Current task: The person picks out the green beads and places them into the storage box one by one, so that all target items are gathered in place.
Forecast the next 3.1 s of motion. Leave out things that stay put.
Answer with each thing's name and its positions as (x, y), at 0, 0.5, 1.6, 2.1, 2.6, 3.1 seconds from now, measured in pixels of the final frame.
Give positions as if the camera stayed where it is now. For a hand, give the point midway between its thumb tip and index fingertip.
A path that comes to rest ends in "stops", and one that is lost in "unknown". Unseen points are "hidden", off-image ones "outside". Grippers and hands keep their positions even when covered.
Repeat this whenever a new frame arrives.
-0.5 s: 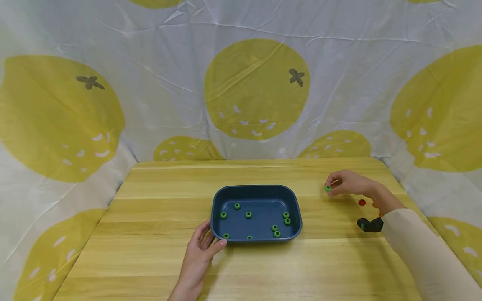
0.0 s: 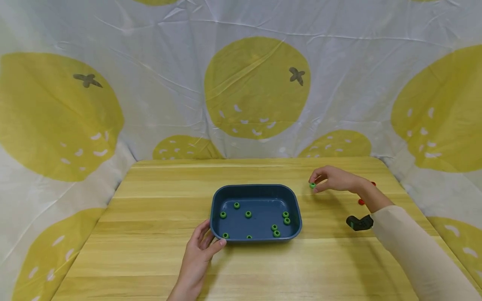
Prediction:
green bead: (313, 186) (296, 186) (259, 187) (244, 189) (245, 219) (245, 219)
right hand: (309, 189) (292, 188) (255, 191) (239, 193) (234, 196) (242, 193)

